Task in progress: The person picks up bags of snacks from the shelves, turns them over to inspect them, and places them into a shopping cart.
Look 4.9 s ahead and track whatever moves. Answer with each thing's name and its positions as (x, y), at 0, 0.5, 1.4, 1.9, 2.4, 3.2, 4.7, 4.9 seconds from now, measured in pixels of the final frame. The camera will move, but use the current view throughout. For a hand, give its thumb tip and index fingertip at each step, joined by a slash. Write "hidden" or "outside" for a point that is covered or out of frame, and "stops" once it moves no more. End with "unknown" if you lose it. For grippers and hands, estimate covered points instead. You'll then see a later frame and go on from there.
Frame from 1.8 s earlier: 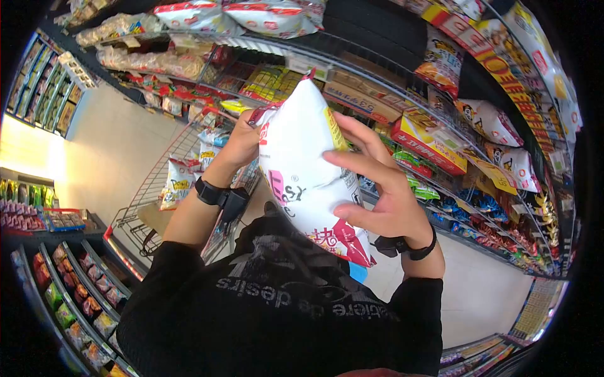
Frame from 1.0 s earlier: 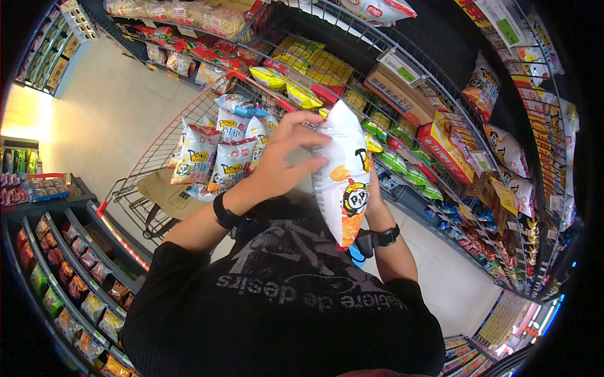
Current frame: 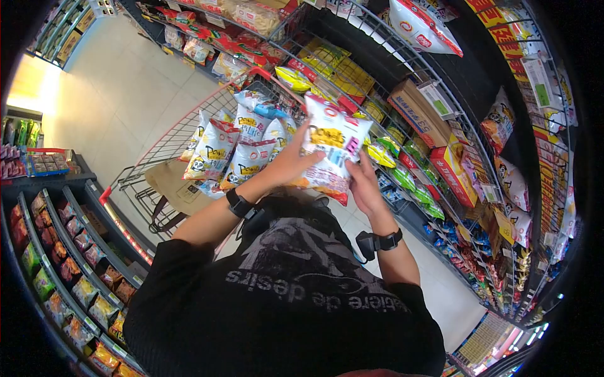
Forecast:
white panda snack bag with red edges: (330, 151) (253, 115) (232, 96) stops
white panda snack bag with red edges: (422, 26) (422, 26) (422, 26) (426, 33) (456, 90) (349, 189) hidden (339, 173)
left hand: (321, 155)/(311, 121) (244, 102)/(241, 105) (277, 132)/(274, 117) (279, 135)/(279, 119) (296, 127)/(303, 112) (356, 200)/(382, 168) unknown
right hand: (349, 161)/(350, 146) (328, 164)/(324, 153) (449, 45)/(472, 26) (456, 47)/(458, 46) (523, 143)/(524, 141) (380, 147)/(375, 138) unknown

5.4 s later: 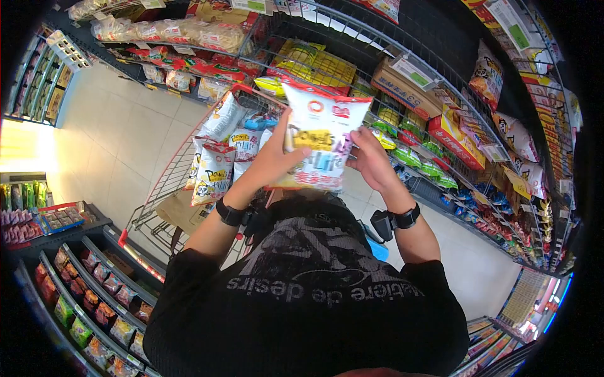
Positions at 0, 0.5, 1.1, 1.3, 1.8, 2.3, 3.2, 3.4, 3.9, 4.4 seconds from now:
white panda snack bag with red edges: (319, 138) (310, 150) (255, 132) (250, 127) (279, 131) (284, 134) (279, 129) stops
white panda snack bag with red edges: (380, 8) (380, 8) (380, 8) (380, 8) (380, 8) (380, 8) (380, 8) (380, 8) outside (385, 3)
left hand: (309, 147)/(292, 108) (293, 145)/(319, 145) (240, 122)/(236, 123) (249, 112)/(229, 111) (286, 118)/(269, 107) (289, 132)/(279, 112) (437, 22)/(431, 13) outside outside outside
right hand: (354, 132)/(343, 128) (355, 183)/(346, 171) (369, 170)/(364, 166) (370, 169)/(365, 165) (373, 175)/(369, 171) (394, 180)/(392, 175) (442, 181)/(442, 177) (447, 189)/(447, 185) (447, 196)/(445, 193) (439, 188)/(438, 184)

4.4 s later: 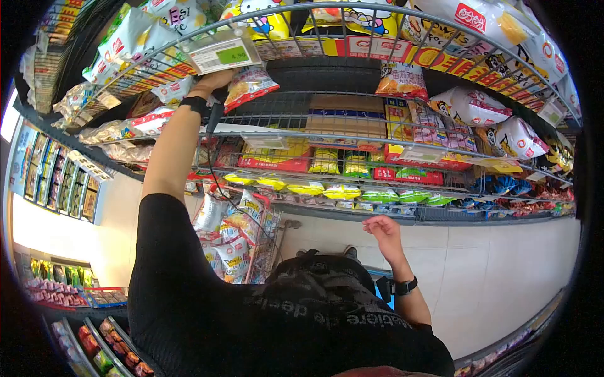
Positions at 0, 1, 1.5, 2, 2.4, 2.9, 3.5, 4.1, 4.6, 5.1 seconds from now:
white panda snack bag with red edges: (249, 84) (255, 111) (289, 193) (251, 242) (234, 246) (204, 236) (211, 242) stops
left hand: (243, 68)/(235, 60) (214, 101)/(225, 94) (262, 266)/(267, 248) (238, 251)/(226, 219) (220, 256)/(208, 225) (194, 242)/(187, 214) (211, 246)/(202, 221) (212, 238)/(212, 226) (210, 237)/(212, 227) unknown
right hand: (371, 226)/(367, 223) (347, 217)/(343, 214) (335, 185)/(304, 179) (280, 210)/(268, 208) (264, 217)/(254, 216) (231, 231)/(239, 211) (230, 242)/(237, 223) (231, 240)/(237, 223) (227, 237)/(234, 222) (225, 237)/(233, 222)

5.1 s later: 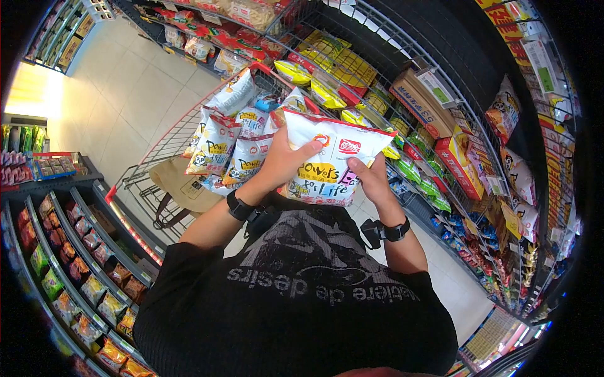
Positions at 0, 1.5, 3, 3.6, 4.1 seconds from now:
white panda snack bag with red edges: (328, 157) (326, 153) (325, 144) (349, 127) (325, 140)
right hand: (349, 159)/(348, 138) (354, 158)/(364, 141) (356, 159)/(366, 139) (359, 142)/(365, 123) (353, 135)/(347, 124)

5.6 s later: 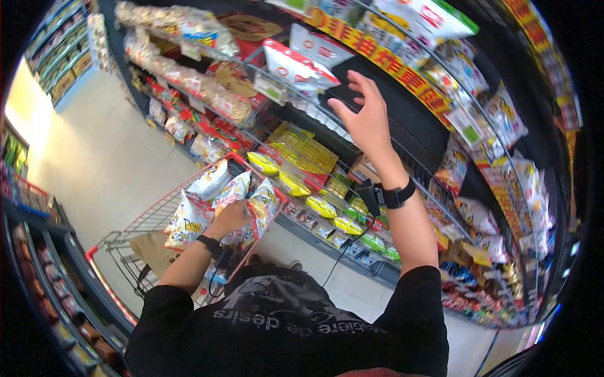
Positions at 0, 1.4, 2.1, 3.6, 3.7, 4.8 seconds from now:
white panda snack bag with red edges: (318, 47) (375, 238) (423, 266) (378, 257) (372, 257) (158, 263)
left hand: (251, 219)/(246, 202) (342, 252)/(339, 217) (410, 269)/(414, 243) (373, 255)/(364, 238) (366, 255)/(357, 239) (153, 258)/(148, 256)
right hand: (335, 102)/(350, 75) (383, 240)/(386, 235) (413, 259)/(402, 250) (387, 253)/(379, 246) (380, 254)/(373, 246) (289, 240)/(284, 238)

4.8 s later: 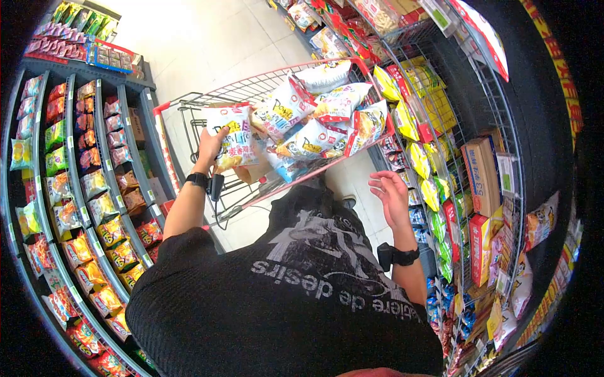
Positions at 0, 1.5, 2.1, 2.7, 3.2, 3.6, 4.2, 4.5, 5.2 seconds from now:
white panda snack bag with red edges: (230, 137) (287, 180) stops
white panda snack bag with red edges: (482, 38) (481, 36) (516, 98) (429, 251) (415, 269) (420, 296) (412, 295) (411, 288) (419, 264)
left hand: (227, 130)/(222, 127) (457, 12)/(467, 2) (527, 44)/(526, 33) (474, 236)/(470, 235) (451, 264)/(453, 258) (431, 321)/(446, 316) (420, 324)/(445, 314) (416, 315)/(446, 299) (424, 285)/(434, 260)
right hand: (383, 178)/(379, 174) (412, 203)/(410, 197) (424, 220)/(428, 212) (431, 284)/(448, 258) (431, 290)/(432, 274) (443, 301)/(442, 284) (438, 299)/(436, 281) (439, 295)/(435, 278) (428, 293)/(430, 276)

